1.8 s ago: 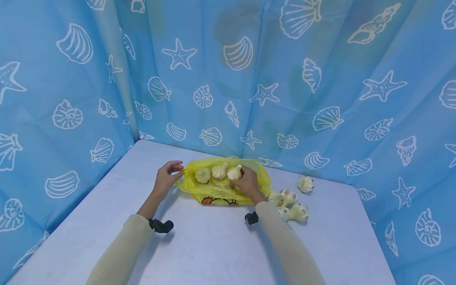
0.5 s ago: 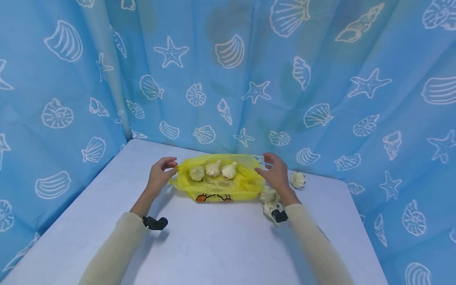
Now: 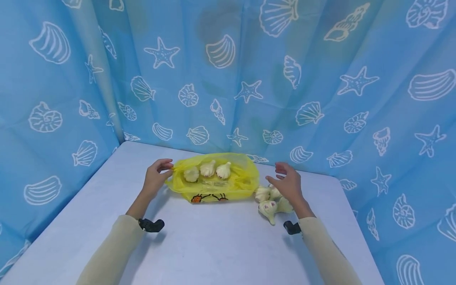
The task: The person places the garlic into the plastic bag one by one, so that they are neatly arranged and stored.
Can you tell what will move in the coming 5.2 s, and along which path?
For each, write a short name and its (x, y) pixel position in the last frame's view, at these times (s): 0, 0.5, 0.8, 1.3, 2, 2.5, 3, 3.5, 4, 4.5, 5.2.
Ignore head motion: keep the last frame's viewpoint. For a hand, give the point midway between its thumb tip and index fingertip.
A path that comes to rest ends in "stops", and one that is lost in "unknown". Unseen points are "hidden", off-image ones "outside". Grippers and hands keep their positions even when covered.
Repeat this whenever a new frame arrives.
white garlic bulb: (262, 194) (262, 194) (261, 194) (263, 191) (265, 190) (267, 180) (243, 182) (243, 183) (242, 183) (245, 179) (269, 177)
right hand: (272, 170) (267, 181) (266, 182) (263, 189) (264, 188) (268, 178) (259, 178) (245, 180) (245, 185) (246, 179) (267, 174)

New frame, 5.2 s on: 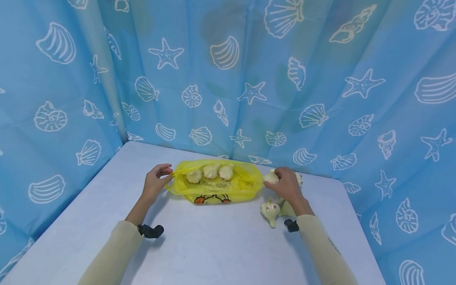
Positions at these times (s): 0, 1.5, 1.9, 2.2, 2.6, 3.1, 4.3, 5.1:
white garlic bulb: (271, 179) (270, 188) (272, 181) (267, 171) (253, 163) (240, 168) (239, 172) (238, 172)
right hand: (270, 176) (272, 187) (272, 180) (268, 171) (253, 163) (241, 168) stops

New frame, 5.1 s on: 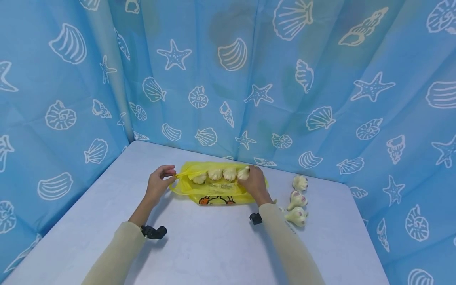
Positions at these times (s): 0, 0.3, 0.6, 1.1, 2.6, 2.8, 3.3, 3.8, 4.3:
white garlic bulb: (298, 199) (298, 199) (298, 199) (298, 199) (295, 200) (296, 200) (297, 199) (306, 197) (310, 200)
right hand: (246, 172) (247, 170) (248, 170) (261, 164) (297, 198) (298, 200) (300, 197) (306, 196) (311, 199)

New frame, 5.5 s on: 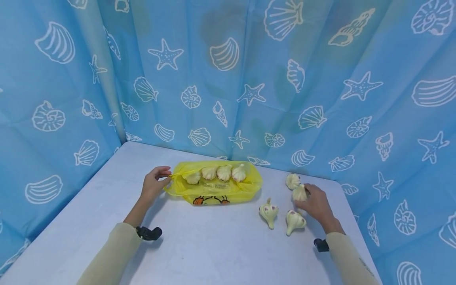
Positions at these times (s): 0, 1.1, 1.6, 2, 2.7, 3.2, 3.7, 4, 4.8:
white garlic bulb: (300, 193) (246, 169) (215, 174) (202, 180) (196, 185) stops
right hand: (300, 191) (247, 168) (217, 173) (204, 178) (199, 185) (198, 183) (203, 178) (217, 169) (277, 184)

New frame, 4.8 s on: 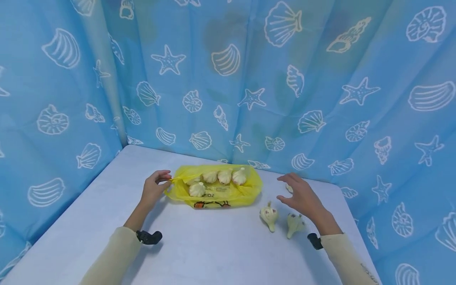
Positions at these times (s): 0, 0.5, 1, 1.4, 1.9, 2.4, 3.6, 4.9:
white garlic bulb: (295, 224) (295, 224) (292, 225) (293, 226) (297, 218) (283, 195) (220, 183) (211, 190)
right hand: (277, 187) (289, 217) (292, 223) (294, 222) (294, 216) (279, 193) (223, 181) (214, 186)

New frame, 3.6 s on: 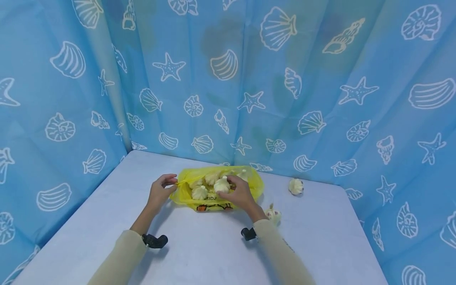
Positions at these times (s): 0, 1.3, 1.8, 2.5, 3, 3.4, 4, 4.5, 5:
white garlic bulb: (222, 186) (214, 193) stops
white garlic bulb: (272, 215) (272, 215) (272, 215) (272, 215) (272, 215) (272, 215) (272, 215) (273, 212) (277, 205)
right hand: (225, 183) (216, 189) (216, 188) (245, 177) (268, 190) (273, 203) (271, 208) (272, 209) (278, 202)

